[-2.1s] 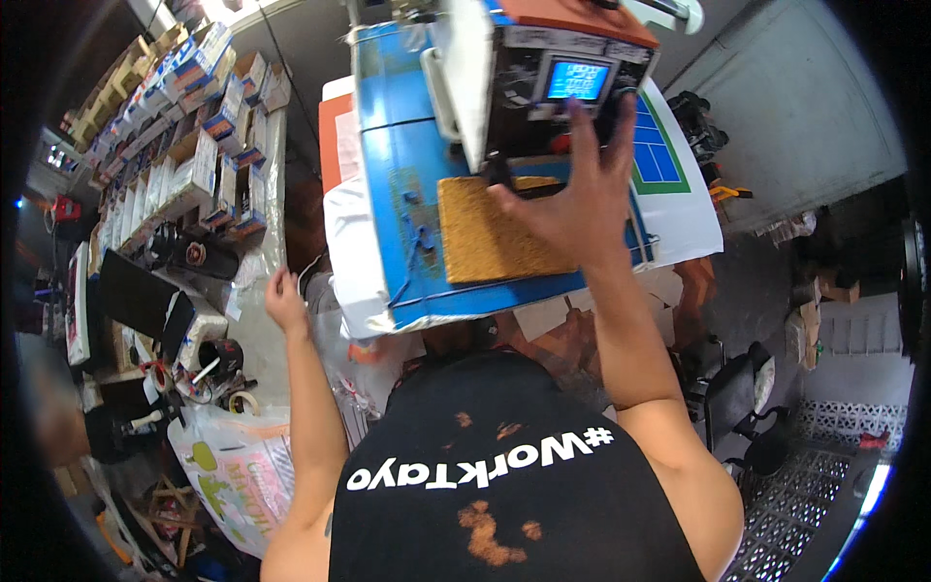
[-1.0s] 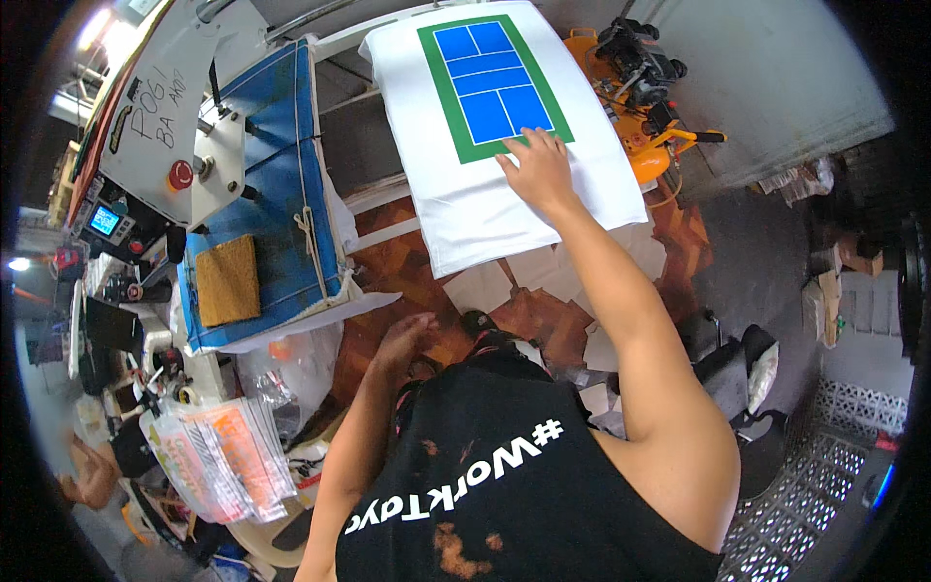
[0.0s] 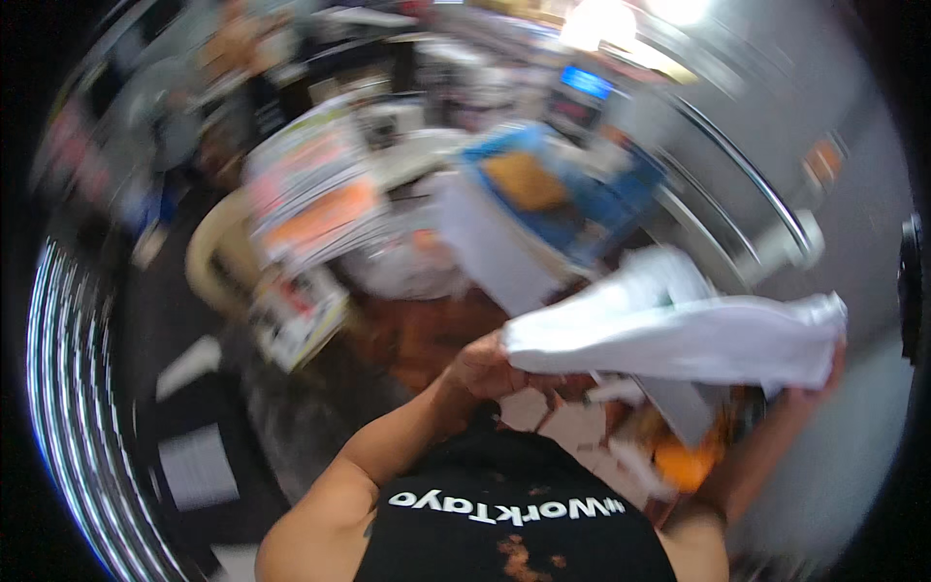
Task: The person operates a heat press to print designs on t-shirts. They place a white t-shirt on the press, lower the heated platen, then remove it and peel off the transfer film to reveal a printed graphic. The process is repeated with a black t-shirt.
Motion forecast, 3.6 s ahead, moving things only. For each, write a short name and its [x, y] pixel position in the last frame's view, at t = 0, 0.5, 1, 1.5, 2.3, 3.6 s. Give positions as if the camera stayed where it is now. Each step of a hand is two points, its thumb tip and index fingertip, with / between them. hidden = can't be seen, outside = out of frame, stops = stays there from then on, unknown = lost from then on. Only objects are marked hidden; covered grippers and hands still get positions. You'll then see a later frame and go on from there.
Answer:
heat press head with blue platen and control box: [575, 160] [575, 160] [575, 160] [575, 160] [575, 160] [598, 155]
white t-shirt with blue and green court print: [669, 327] hidden outside outside stops
right hand: [823, 351]/[820, 318] [67, 399]/[67, 393] [231, 569]/[219, 559] [321, 536]/[302, 529] [534, 403]/[541, 398] [549, 124]/[556, 113]

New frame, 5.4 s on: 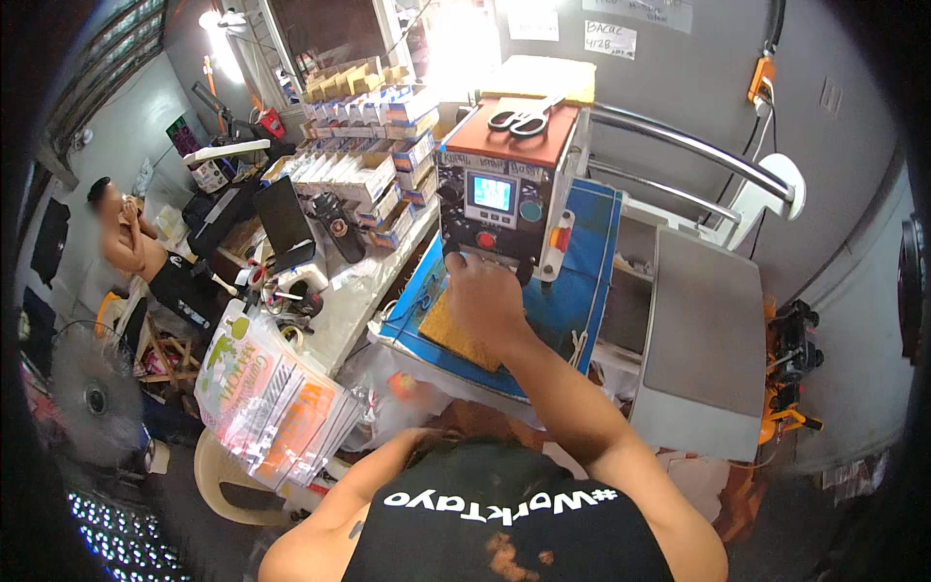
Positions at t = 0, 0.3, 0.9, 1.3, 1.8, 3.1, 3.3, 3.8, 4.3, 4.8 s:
heat press head with blue platen and control box: [512, 244] [507, 242] [617, 260] [695, 295] [728, 313] [740, 285] stops
plain white t-shirt with neck logo: [444, 386] [444, 386] [444, 386] [444, 386] [444, 386] [485, 324] [481, 322] [481, 338] [487, 276] [511, 309]
small orange silicone pad: hidden hidden hidden hidden [552, 235] [730, 382] stops
left hand: [447, 437]/[440, 443] [447, 436]/[441, 444] [390, 318]/[391, 326] [497, 254]/[500, 246] [539, 228]/[548, 225] [398, 247]/[404, 244] [397, 240]/[398, 235] [384, 258]/[392, 249] [398, 183]/[399, 181] [454, 191]/[450, 193]
right hand: [450, 281]/[460, 269] [448, 286]/[461, 271] [588, 313]/[609, 326] [713, 322]/[713, 343] [755, 335]/[761, 349] [611, 305]/[616, 303] [609, 306]/[615, 306] [606, 337]/[607, 341] [633, 243]/[638, 249] [636, 236]/[639, 240]

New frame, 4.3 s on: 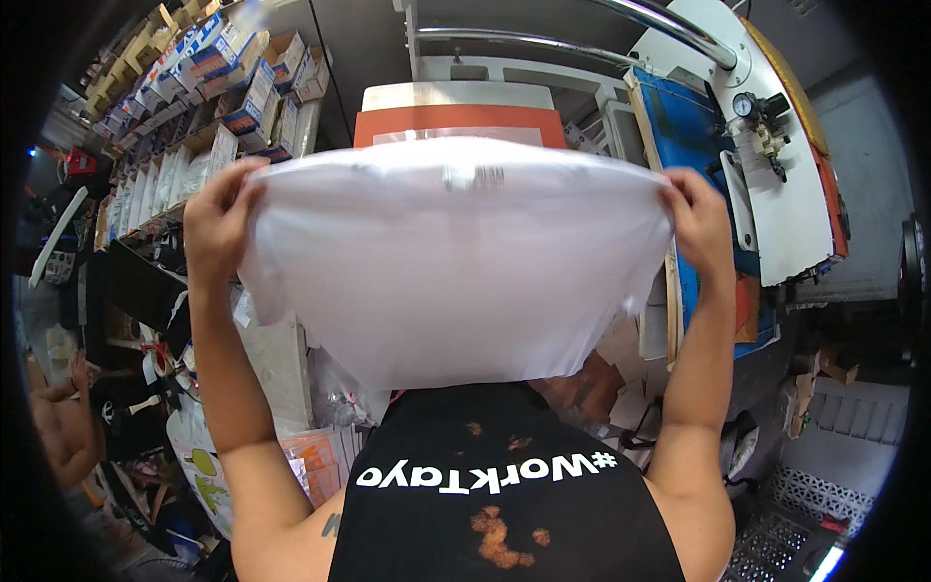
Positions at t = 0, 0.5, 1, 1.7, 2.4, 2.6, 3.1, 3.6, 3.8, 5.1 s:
plain white t-shirt with neck logo: [458, 262] [463, 239] [460, 220] [466, 225] [459, 234] [464, 240] [469, 248] [458, 232] stops
left hand: [261, 185]/[260, 179] [331, 125]/[326, 129] [348, 95]/[338, 89] [336, 345]/[334, 346] [336, 346]/[344, 343] [337, 344]/[345, 342] [332, 347]/[341, 344] [335, 305]/[344, 307] [320, 215]/[328, 216] [338, 127]/[335, 136]
right hand: [659, 187]/[660, 191] [595, 125]/[598, 128] [552, 92]/[568, 88] [596, 317]/[594, 320] [590, 327]/[586, 328] [599, 330]/[589, 329] [597, 331]/[589, 331] [595, 286]/[588, 294] [595, 192]/[590, 197] [568, 125]/[570, 137]

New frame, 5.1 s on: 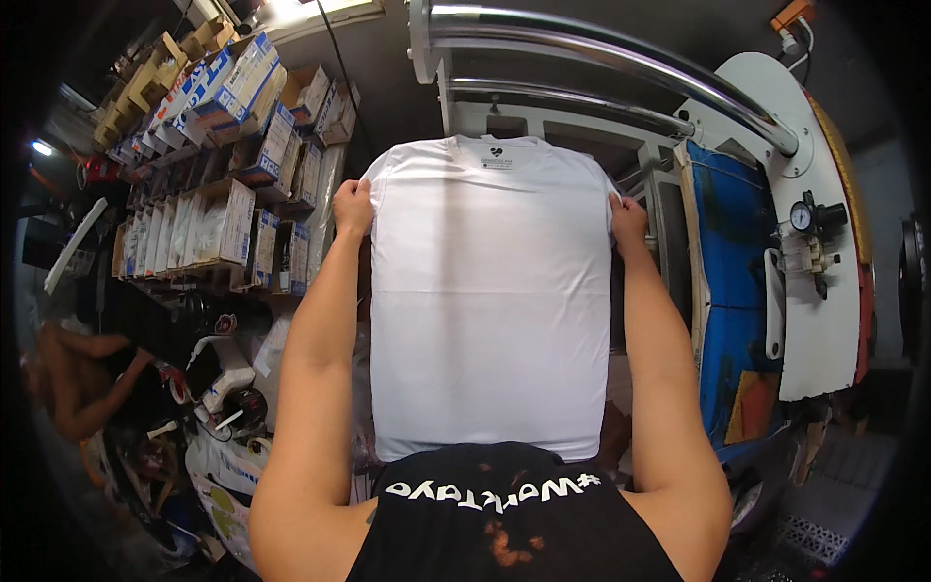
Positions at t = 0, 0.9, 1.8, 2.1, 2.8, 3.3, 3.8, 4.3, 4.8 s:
plain white t-shirt with neck logo: [490, 291] [492, 295] [493, 289] [503, 295] [502, 287] [489, 303] [480, 322] [474, 332] [445, 321]
left hand: [366, 179]/[363, 187] [369, 413]/[371, 410] [360, 176]/[365, 180] [389, 180]/[389, 178] [362, 240]/[363, 240] [376, 378]/[389, 377] [383, 404]/[388, 403] [387, 417]/[390, 411] [357, 389]/[356, 381]
right hand: [611, 193]/[612, 205] [604, 411]/[601, 413] [583, 476]/[579, 478] [578, 499]/[575, 499] [588, 468]/[591, 470] [617, 388]/[600, 382] [615, 398]/[611, 393] [613, 407]/[606, 405] [631, 419]/[631, 419]

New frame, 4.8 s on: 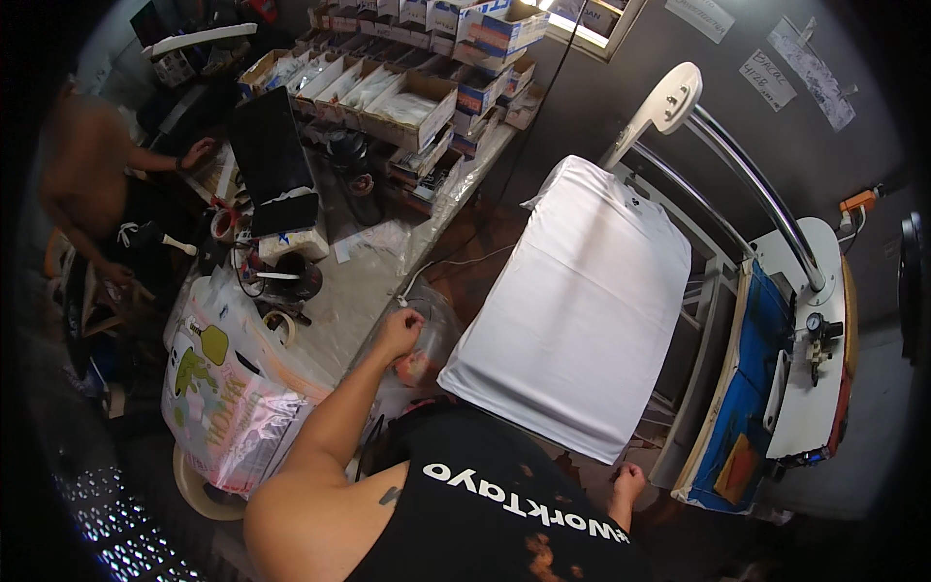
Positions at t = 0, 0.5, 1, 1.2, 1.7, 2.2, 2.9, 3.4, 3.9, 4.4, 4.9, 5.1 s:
small size label transfer marked M: hidden hidden hidden hidden hidden hidden [451, 99] [453, 98] [460, 94] [465, 95] [480, 82] [481, 63]
left hand: [417, 324]/[420, 317] [404, 267]/[401, 244] [408, 272]/[401, 248] stops
right hand: [624, 463]/[623, 464] [624, 434]/[626, 435] [487, 277]/[484, 271] [446, 211]/[444, 206] [435, 108]/[437, 109] [437, 109]/[438, 111] [460, 96]/[465, 92] [461, 98]/[467, 98] [474, 98]/[473, 98] [474, 100]/[477, 98] [485, 79]/[489, 78] [492, 62]/[492, 57]

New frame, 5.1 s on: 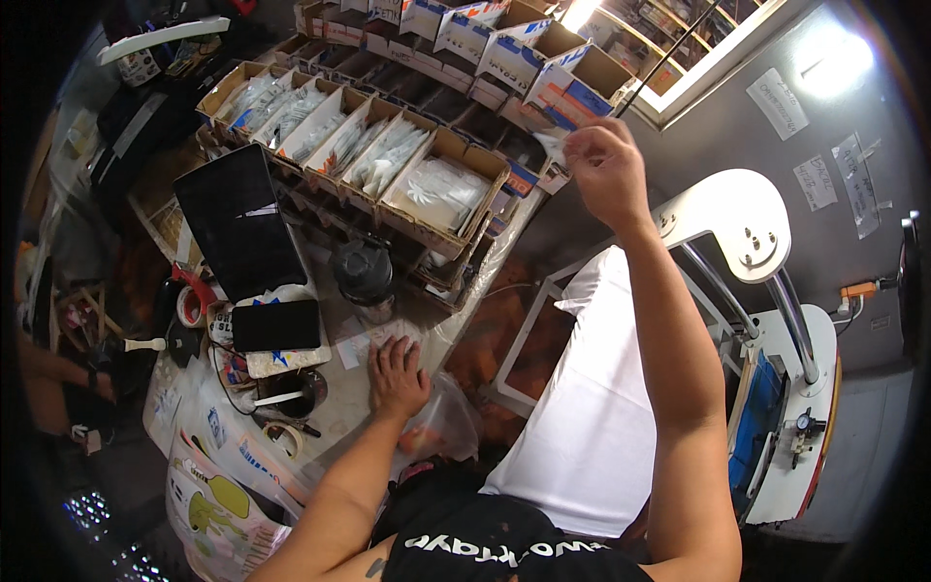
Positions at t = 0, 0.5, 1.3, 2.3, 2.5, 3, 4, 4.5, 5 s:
small size label transfer marked M: [553, 145] [548, 109] hidden hidden hidden hidden [591, 196] [473, 156] [477, 145]
blue and orange printed cardboard divider box: [541, 73] [535, 66] [485, 78] [470, 84] [488, 82] [521, 67] [526, 87] stops
right hand: [569, 149]/[569, 140] [571, 138]/[565, 130] [457, 176]/[463, 164] [419, 184]/[427, 172] [434, 161]/[443, 152] [493, 118]/[499, 110] [605, 207]/[607, 200] [477, 168]/[473, 150] [493, 166]/[475, 149]

